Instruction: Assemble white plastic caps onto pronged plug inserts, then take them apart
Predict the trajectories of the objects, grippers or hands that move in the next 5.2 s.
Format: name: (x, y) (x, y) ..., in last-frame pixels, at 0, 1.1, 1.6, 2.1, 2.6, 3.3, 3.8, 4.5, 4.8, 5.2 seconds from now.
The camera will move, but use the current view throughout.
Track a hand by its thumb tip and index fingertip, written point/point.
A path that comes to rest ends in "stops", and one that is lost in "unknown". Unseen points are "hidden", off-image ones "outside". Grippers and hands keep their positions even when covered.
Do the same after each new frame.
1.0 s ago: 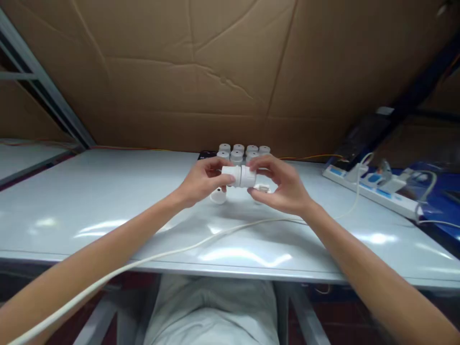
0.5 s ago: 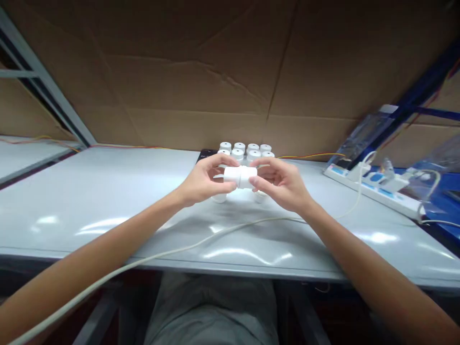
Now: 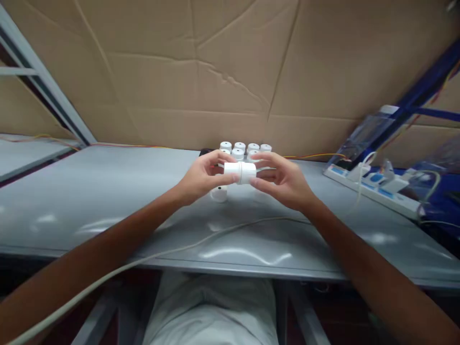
white plastic cap: (249, 172) (252, 172) (301, 139) (278, 149) stops
white pronged plug insert: (232, 172) (239, 176) (286, 143) (277, 157) stops
white plastic cap: (218, 194) (218, 194) (218, 192) (217, 191) (217, 191) (225, 185) (235, 182) (249, 179) (249, 179) (247, 183)
white pronged plug insert: (259, 195) (259, 195) (259, 195) (259, 195) (258, 190) (244, 192) (245, 193) (234, 187) (234, 181) (234, 183)
left hand: (242, 179)/(234, 168) (245, 187)/(239, 177) (236, 176)/(234, 167) (229, 186)/(229, 180) (221, 201)/(229, 187) (232, 196)/(233, 181) (245, 205)/(244, 188) (242, 196)/(238, 179) (244, 190)/(237, 178) (246, 187)/(243, 180)
right hand: (249, 182)/(251, 160) (249, 180)/(251, 171) (293, 141)/(300, 134) (276, 155)/(281, 149) (248, 198)/(246, 187) (233, 199)/(227, 186) (246, 177)/(245, 187) (250, 180)/(248, 174) (248, 187)/(249, 173) (246, 192)/(248, 176)

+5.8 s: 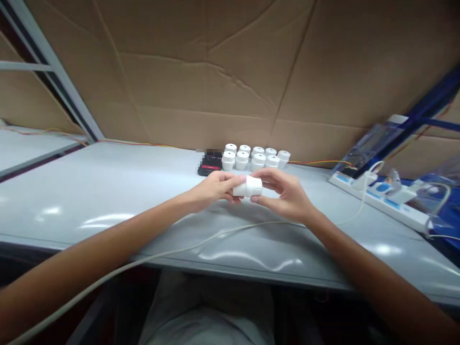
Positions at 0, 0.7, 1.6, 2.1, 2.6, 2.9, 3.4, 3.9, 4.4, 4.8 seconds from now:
white plastic cap: (254, 187) (252, 185) (267, 189) (286, 173) (287, 163) stops
white pronged plug insert: (239, 188) (237, 185) (253, 193) (282, 183) (283, 170) stops
left hand: (250, 178)/(245, 190) (248, 170)/(242, 192) (252, 197)/(260, 192) (246, 210)/(252, 197) (245, 216)/(251, 205) (245, 218)/(250, 209) (245, 218)/(248, 212) stops
right hand: (250, 200)/(252, 180) (251, 196)/(250, 183) (266, 169)/(255, 182) (279, 177)/(280, 169) (284, 175)/(291, 164) (284, 175)/(287, 161) (263, 186)/(260, 176) (262, 188)/(259, 182) stops

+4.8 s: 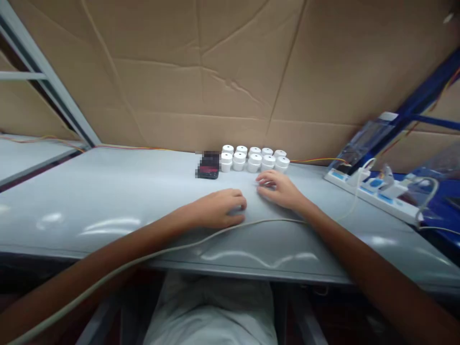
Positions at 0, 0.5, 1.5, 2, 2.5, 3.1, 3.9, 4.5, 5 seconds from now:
white plastic cap: (226, 157) (226, 157) (226, 157) (226, 157) (226, 157) (226, 157) (227, 159) (256, 190) (248, 183)
white pronged plug insert: (226, 167) (226, 167) (226, 167) (226, 167) (226, 167) (226, 167) (227, 167) (246, 191) (238, 181)
left hand: (243, 218)/(244, 214) (242, 220)/(242, 216) (241, 220)/(242, 216) (242, 220)/(243, 216) (242, 220)/(243, 215) (242, 220)/(243, 216) (231, 166)/(229, 155) (256, 202)/(255, 182) (242, 169)/(238, 181)
right hand: (260, 189)/(256, 184) (257, 192)/(253, 188) (257, 193)/(254, 189) (257, 193)/(254, 190) (257, 193)/(253, 191) (257, 193)/(253, 192) (257, 193)/(253, 190) (253, 183)/(248, 193) (246, 186)/(245, 181)

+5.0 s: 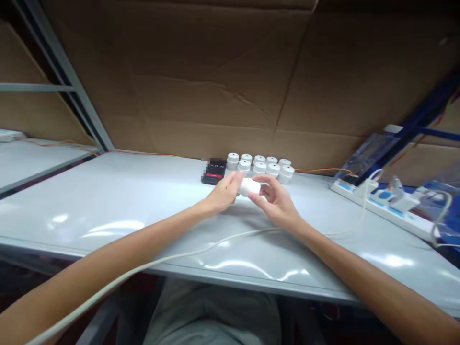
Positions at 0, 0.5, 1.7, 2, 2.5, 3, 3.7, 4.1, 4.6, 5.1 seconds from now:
white plastic cap: (254, 189) (252, 206) (253, 206) (253, 206) (247, 201) (239, 181) (261, 194) (272, 197) stops
white pronged plug insert: (244, 187) (248, 186) (300, 176) (298, 172) (296, 171) (299, 169) stops
white plastic cap: (233, 157) (233, 157) (233, 157) (233, 157) (233, 157) (233, 157) (238, 156) (238, 167) (261, 191) (267, 195)
white pronged plug insert: (232, 166) (232, 166) (232, 166) (232, 166) (232, 166) (232, 166) (236, 165) (242, 176) (252, 196) (247, 188)
left hand: (248, 175)/(243, 186) (247, 191)/(247, 183) (255, 215)/(257, 208) (255, 215)/(257, 209) (249, 208)/(251, 203) (236, 187)/(239, 180) (235, 167)/(242, 158) (239, 173)/(240, 165) (261, 204)/(259, 182) (274, 203)/(260, 191)
right hand: (252, 191)/(250, 186) (249, 209)/(245, 195) (297, 180)/(304, 173) (294, 180)/(297, 172) (290, 180)/(292, 165) (285, 184)/(286, 165) (260, 199)/(257, 195) (268, 195)/(268, 195) (258, 192)/(254, 182) (262, 174)/(260, 200)

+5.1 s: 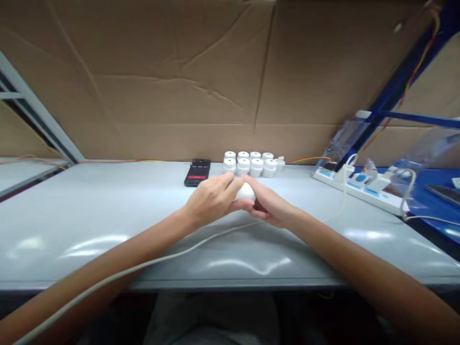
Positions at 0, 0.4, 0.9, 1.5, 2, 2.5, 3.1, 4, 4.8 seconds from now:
white plastic cap: (253, 196) (253, 198) (253, 198) (253, 198) (253, 198) (253, 198) (253, 199) (240, 201) (240, 201)
white plastic cap: (246, 194) (256, 168) (285, 174) (264, 186) (238, 200) (232, 188) (230, 188) (220, 224) (220, 224)
white pronged plug insert: (227, 188) (222, 182) (229, 184) (236, 184) (287, 159) (285, 170) stops
white plastic cap: (229, 164) (229, 164) (229, 164) (229, 164) (229, 164) (229, 164) (229, 164) (231, 163) (249, 175)
left hand: (253, 201)/(241, 189) (221, 163)/(220, 185) (229, 190)/(231, 186) (245, 196)/(239, 182) (245, 209)/(247, 189) (237, 187)/(238, 172) (236, 187)/(230, 186) (234, 172)/(231, 160) (238, 162)/(239, 175)
right hand: (240, 173)/(241, 199) (256, 177)/(249, 171) (282, 178)/(284, 170) (257, 200)/(250, 182) (278, 163)/(285, 155) (282, 171)/(290, 163) (255, 187)/(256, 181) (244, 190)/(243, 184) (247, 184)/(243, 173)

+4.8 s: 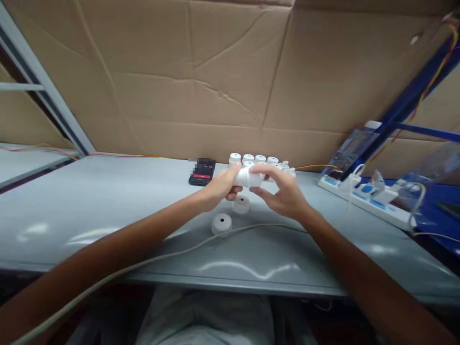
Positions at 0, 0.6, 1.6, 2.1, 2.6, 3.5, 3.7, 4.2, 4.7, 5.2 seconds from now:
white plastic cap: (254, 177) (256, 194) (258, 197) (265, 197) stops
white pronged plug insert: (241, 177) (226, 161) (226, 160) (226, 159) (226, 159) (226, 159) (226, 159) (226, 159) hidden hidden
white plastic cap: (235, 157) (235, 157) (237, 158) (263, 178) (272, 163) (266, 188) (266, 191) (265, 195) stops
white pronged plug insert: hidden (236, 165) (236, 166) (238, 163) (242, 158) (227, 167) (227, 167) (228, 167) hidden hidden
white plastic cap: (248, 165) (248, 165) (248, 165) (248, 165) (248, 165) (248, 165) (248, 165) (266, 174) (278, 159) (268, 186)
white pronged plug insert: (247, 174) (247, 174) (247, 174) (247, 174) (247, 174) (247, 174) (247, 174) (250, 166) (255, 155) (241, 158)
left hand: (244, 164)/(244, 177) (228, 168)/(226, 159) (239, 166)/(234, 155) (259, 184)/(263, 170) (244, 144)/(240, 157) (226, 173)/(225, 162) (244, 175)/(241, 162) (268, 184)/(266, 168) (262, 140)/(257, 156) (245, 167)/(244, 156)
right hand: (252, 186)/(249, 175) (256, 199)/(245, 189) (256, 208)/(243, 192) (260, 170)/(258, 168) (270, 172)/(277, 169) (263, 196)/(256, 188) (261, 198)/(255, 192) (266, 168)/(264, 173) (278, 165)/(275, 161) (269, 192)/(259, 186)

